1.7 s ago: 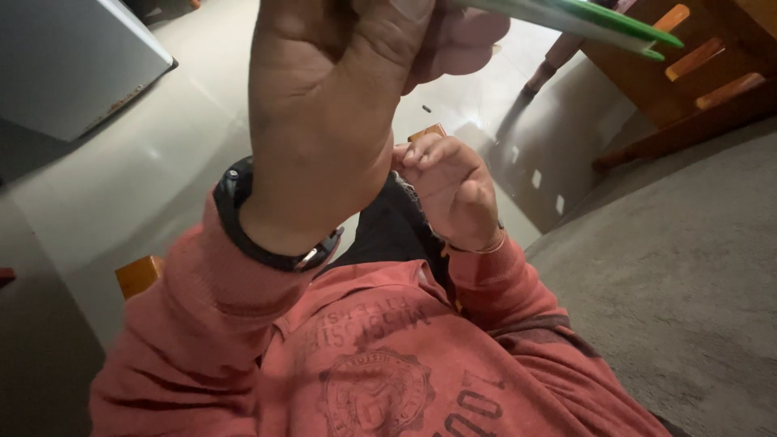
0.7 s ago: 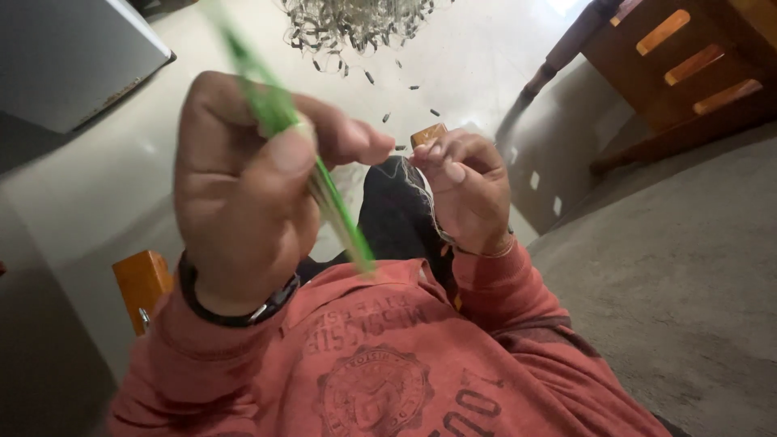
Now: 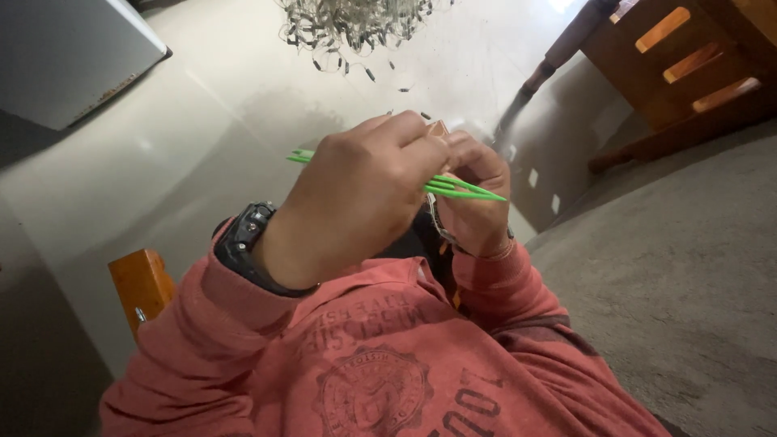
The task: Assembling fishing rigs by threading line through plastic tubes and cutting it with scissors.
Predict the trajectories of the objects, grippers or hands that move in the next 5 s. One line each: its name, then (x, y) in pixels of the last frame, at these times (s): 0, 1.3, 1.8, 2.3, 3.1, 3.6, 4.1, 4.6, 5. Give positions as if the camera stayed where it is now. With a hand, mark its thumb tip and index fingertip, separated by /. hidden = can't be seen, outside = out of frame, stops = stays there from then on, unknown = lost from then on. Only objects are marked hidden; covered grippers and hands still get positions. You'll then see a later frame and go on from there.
green plastic netting needle: (396, 177) (387, 197) (384, 200) (383, 225) (334, 195) (327, 201) (425, 185) (320, 236) (258, 242)
fishing line with small weights: (432, 200) (429, 151) (427, 162) (415, 174) (410, 168) (414, 182) (415, 155) (395, 182) (389, 189)
left hand: (422, 157)/(440, 155) (426, 163)/(424, 154) (423, 177)/(429, 166) (419, 198)/(420, 190) (349, 196)/(360, 167) (374, 192)/(380, 181) (460, 210)/(440, 197) (287, 254)/(287, 248) (212, 254)/(181, 240)
right hand: (437, 181)/(445, 174) (437, 173)/(438, 167) (437, 176)/(440, 167) (421, 184)/(420, 177) (449, 180)/(443, 180) (435, 191)/(433, 191) (427, 200)/(420, 185) (436, 174)/(437, 184) (430, 182)/(429, 191)

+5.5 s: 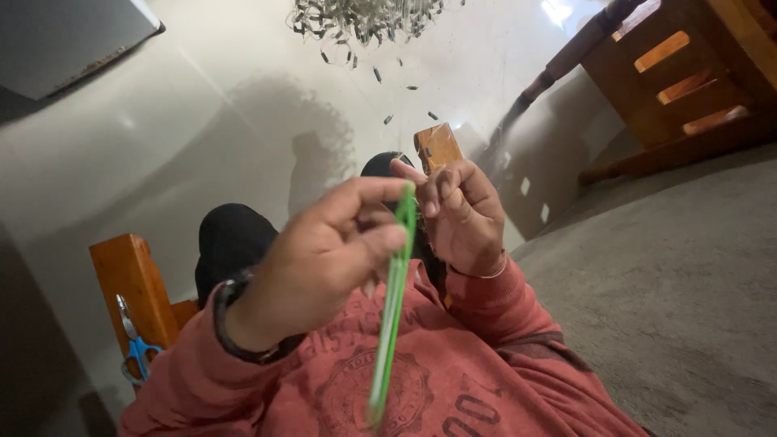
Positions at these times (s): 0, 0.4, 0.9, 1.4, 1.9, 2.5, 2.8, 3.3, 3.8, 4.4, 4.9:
green plastic netting needle: (392, 303) (401, 317) (404, 228) (270, 343) (361, 254) (345, 299) (353, 297) (366, 295) (367, 291) (210, 164) (241, 207)
fishing line with small weights: (425, 182) (432, 184) (428, 186) (415, 194) (415, 194) (412, 198) (419, 197) (415, 200) (413, 198) (402, 181) (410, 183)
left hand: (400, 235)/(416, 203) (420, 241)/(416, 209) (392, 191)/(397, 168) (295, 332)/(272, 327) (372, 259)/(372, 237) (399, 309)/(424, 297) (404, 303)/(412, 307) (414, 302)/(413, 311) (415, 294)/(408, 305) (176, 166)/(170, 130) (206, 164)/(210, 106)
right hand: (446, 187)/(445, 197) (447, 184)/(447, 194) (443, 192)/(444, 198) (437, 191)/(436, 196) (437, 189)/(435, 191) (437, 193)/(434, 199) (439, 195)/(437, 204) (446, 207)/(440, 210) (446, 195)/(429, 197) (462, 175)/(459, 181) (467, 169)/(463, 174)

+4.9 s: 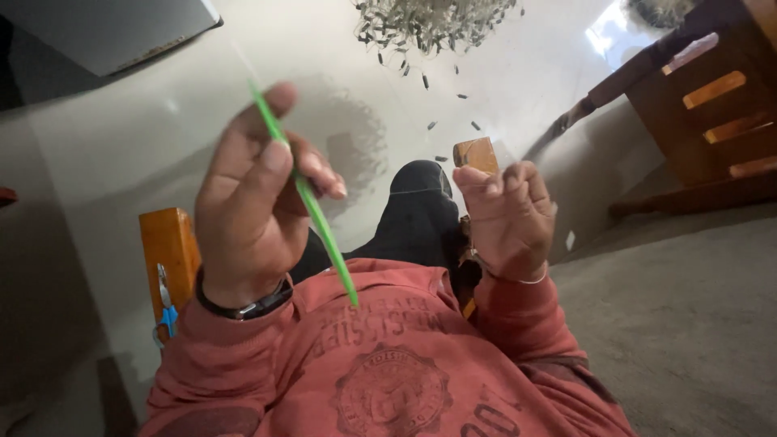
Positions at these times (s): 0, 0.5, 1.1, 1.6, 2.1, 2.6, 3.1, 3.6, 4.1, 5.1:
green plastic netting needle: (303, 192) (322, 132) (418, 183) (481, 185) (403, 269) (427, 325) (454, 318) (460, 303) (463, 275) (451, 317)
fishing line with small weights: (461, 188) (476, 191) (478, 212) (505, 188) (474, 201) (476, 201) (479, 206) (490, 199) (485, 196) (473, 204)
left hand: (281, 148)/(290, 95) (324, 153)/(331, 117) (463, 201)/(462, 196) (522, 214)/(520, 205) (388, 265)/(401, 257) (473, 249)/(458, 237) (487, 248)/(467, 242) (488, 223)/(468, 225) (474, 215)/(460, 196) (480, 253)/(461, 244)
right hand: (515, 182)/(511, 186) (518, 188)/(513, 191) (496, 213)/(492, 207) (471, 209)/(471, 197) (496, 197)/(496, 202) (506, 199)/(502, 207) (505, 207)/(502, 209) (501, 211)/(501, 210) (496, 211)/(496, 209) (495, 206)/(497, 208)

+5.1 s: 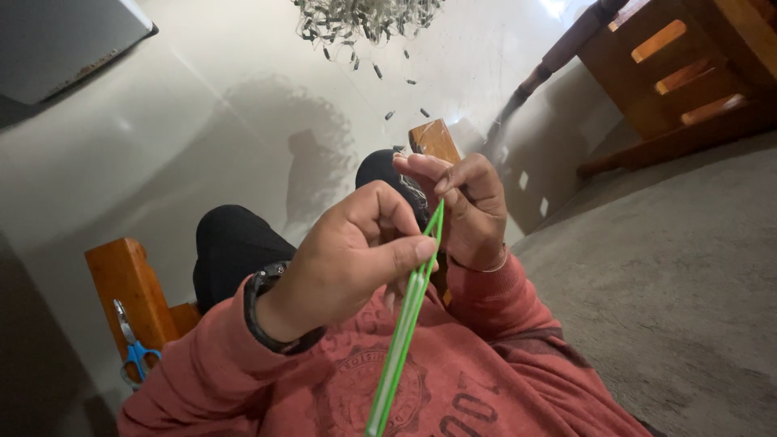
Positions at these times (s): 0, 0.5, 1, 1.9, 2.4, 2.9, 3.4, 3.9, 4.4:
green plastic netting needle: (407, 316) (426, 323) (414, 243) (233, 233) (326, 277) (333, 335) (349, 381) (516, 418) hidden
fishing line with small weights: (419, 194) (433, 189) (431, 193) (380, 154) (371, 169) (368, 203) (381, 238) (423, 206) (421, 231)
left hand: (429, 245)/(409, 239) (436, 261)/(411, 254) (401, 190)/(389, 150) (234, 232)/(260, 220) (354, 268)/(362, 266) (358, 313)/(368, 308) (374, 355)/(387, 337) outside unknown
right hand: (444, 192)/(446, 194) (442, 187)/(446, 185) (443, 192)/(446, 192) (396, 182)/(395, 187) (378, 193)/(378, 207) (385, 228)/(379, 229) (409, 248)/(407, 261) (429, 215)/(430, 213) (455, 242)/(449, 236)

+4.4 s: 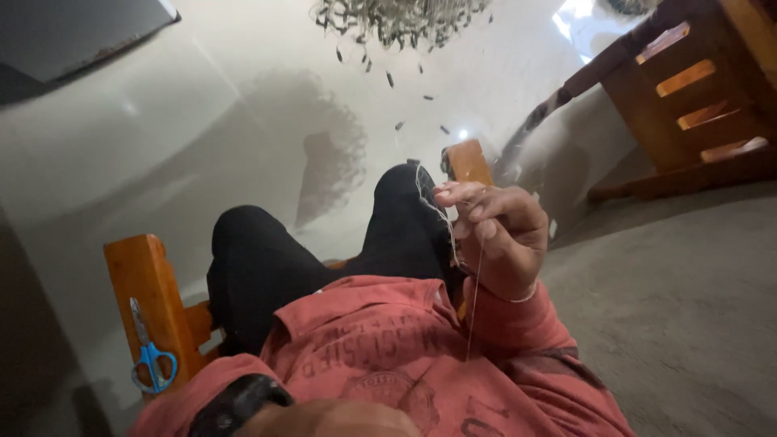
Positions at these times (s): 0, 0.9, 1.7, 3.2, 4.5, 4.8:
green plastic netting needle: hidden hidden hidden hidden (432, 366) (432, 343)
blue-handled scissors: (147, 348) (138, 352) (212, 329) (181, 307) (163, 344) (163, 344)
fishing line with small weights: (447, 216) (444, 202) (448, 201) (467, 194) (397, 214) (425, 207)
right hand: (483, 229)/(476, 223) (492, 235)/(488, 234) (492, 235)/(486, 236) (519, 185)/(511, 182) (488, 161)/(442, 174) (479, 171)/(467, 175)

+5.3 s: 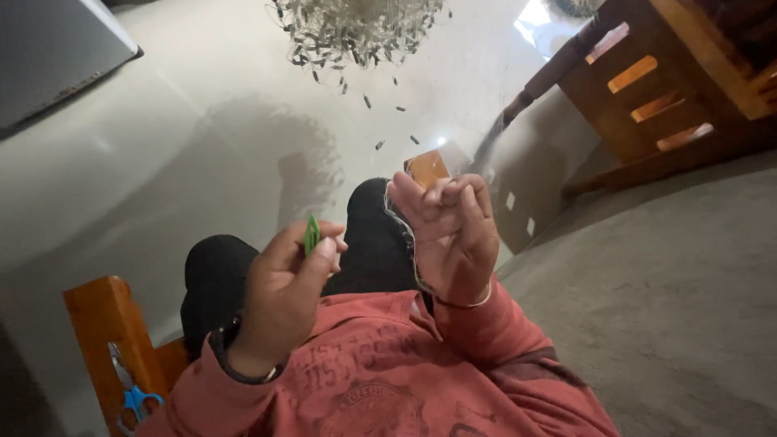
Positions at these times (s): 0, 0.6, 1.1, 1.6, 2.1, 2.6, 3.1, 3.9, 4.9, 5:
green plastic netting needle: (312, 240) (374, 219) (331, 225) (382, 217) (391, 201) (295, 284) (231, 229) (286, 274) (292, 302) (299, 311)
fishing line with small weights: (401, 218) (410, 230) (410, 229) (415, 228) (422, 221) (415, 214) (417, 205) (396, 222) (366, 224) (363, 220)
left hand: (328, 245)/(342, 231) (377, 234)/(393, 179) (367, 224)/(397, 185) (410, 225)/(382, 217) (418, 210)/(399, 170) (290, 292)/(294, 262) (220, 229)/(223, 218) (269, 274)/(265, 259) (271, 248)/(327, 234) (275, 249)/(333, 234)
right hand: (467, 191)/(451, 194) (468, 210)/(455, 226) (463, 218)/(452, 233) (458, 219)/(450, 236) (458, 222)/(445, 231) (459, 212)/(445, 225) (461, 210)/(447, 221) (434, 212)/(461, 220) (396, 204)/(424, 199) (387, 203)/(417, 198)

